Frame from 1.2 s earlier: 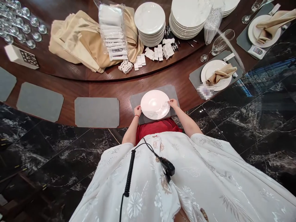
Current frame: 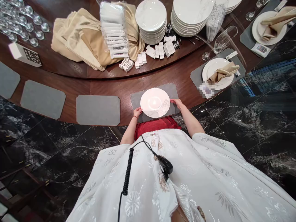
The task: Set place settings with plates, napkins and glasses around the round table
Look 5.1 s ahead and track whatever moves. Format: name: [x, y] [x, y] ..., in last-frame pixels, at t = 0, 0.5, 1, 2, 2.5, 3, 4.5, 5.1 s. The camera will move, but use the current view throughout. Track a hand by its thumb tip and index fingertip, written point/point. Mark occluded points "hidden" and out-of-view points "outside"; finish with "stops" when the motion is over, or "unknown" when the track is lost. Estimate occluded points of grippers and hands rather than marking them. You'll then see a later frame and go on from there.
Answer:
small white plate: [151, 15] [151, 15] [151, 15] [160, 71] [157, 88] [155, 102] stops
right hand: [171, 100]/[170, 100] [172, 102]/[170, 100] [167, 80]/[167, 82] [171, 70]/[172, 73] unknown

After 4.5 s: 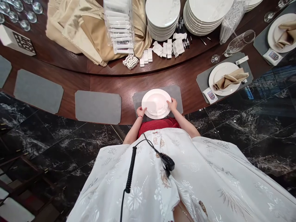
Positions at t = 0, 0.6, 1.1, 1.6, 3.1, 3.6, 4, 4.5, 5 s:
pair of black chopsticks: hidden hidden hidden hidden hidden hidden hidden [197, 46] [188, 68]
left hand: [146, 108]/[144, 107] [146, 109]/[143, 109] [146, 108]/[143, 110] [143, 107]/[143, 111] [142, 104]/[141, 109] [142, 104]/[140, 110] [141, 105]/[140, 112] [141, 104]/[140, 112] [139, 102]/[138, 100]
right hand: [168, 101]/[170, 97] [167, 102]/[169, 99] [168, 92]/[170, 91] [165, 56]/[170, 52] unknown

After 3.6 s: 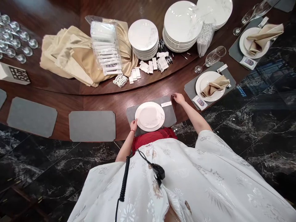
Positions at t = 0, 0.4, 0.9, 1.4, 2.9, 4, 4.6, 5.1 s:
pair of black chopsticks: hidden hidden [181, 59] [175, 81] [166, 115] [165, 113] stops
left hand: [137, 118]/[136, 123] [136, 119]/[136, 125] [135, 118]/[135, 125] [134, 116]/[133, 114] [144, 119]/[149, 119] [142, 117]/[144, 118] [141, 108]/[143, 109] [134, 110]/[135, 110]
right hand: [175, 97]/[173, 95] [178, 68]/[179, 65] [182, 62]/[184, 62] [173, 90]/[172, 92] [166, 118]/[166, 119] [173, 101]/[170, 101] [169, 100]/[169, 96] unknown

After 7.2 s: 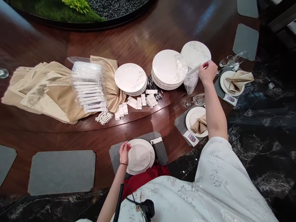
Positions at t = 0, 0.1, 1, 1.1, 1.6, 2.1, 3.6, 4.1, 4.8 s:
slim wrapped utensil packet: [195, 69] [188, 79] [148, 177] [149, 174] [163, 155] [161, 152] [161, 157] stops
wet wipe packet with purple label: hidden hidden hidden hidden hidden hidden [98, 109] [95, 111] [123, 170]
left hand: [127, 142]/[127, 142] [129, 142]/[129, 142] [150, 167]/[149, 159] [150, 167]/[148, 159] [140, 164]/[140, 161] [129, 161]/[130, 159] [98, 108]/[99, 106] [98, 111]/[97, 108] [124, 167]/[123, 166]
right hand: [199, 64]/[199, 68] [193, 73]/[191, 77] [149, 167]/[151, 164] [150, 165]/[151, 161] [165, 150]/[164, 150] [163, 148]/[163, 147] [167, 157]/[166, 155] [169, 168]/[168, 167] [166, 159]/[164, 156]

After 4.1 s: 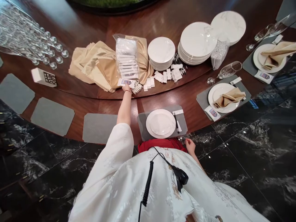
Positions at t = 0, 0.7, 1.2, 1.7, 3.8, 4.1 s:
wet wipe packet with purple label: [127, 83] [146, 133] stops
tan cloth napkin: hidden hidden hidden [111, 74] hidden [58, 194]
left hand: [128, 85]/[126, 83] [146, 134]/[145, 133] [145, 135]/[143, 129] [145, 135]/[145, 129] [97, 119]/[98, 112] unknown
right hand: [186, 140]/[185, 140] [183, 132]/[181, 131] [179, 123]/[178, 122] [127, 94]/[125, 94] unknown

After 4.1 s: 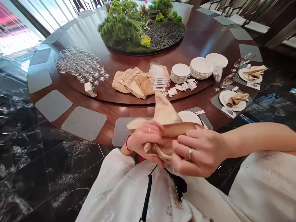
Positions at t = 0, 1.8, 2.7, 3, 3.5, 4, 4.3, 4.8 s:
tan cloth napkin: [166, 126] [81, 166] [116, 144] [121, 128] [126, 132] [138, 116] [142, 114] [143, 114]
right hand: [167, 157]/[165, 151] [101, 161]/[109, 159] [115, 134]/[120, 140] [146, 128]/[146, 133] [150, 128]/[148, 122] [149, 91]/[152, 92] [151, 125]/[152, 123] [155, 136]/[157, 131]

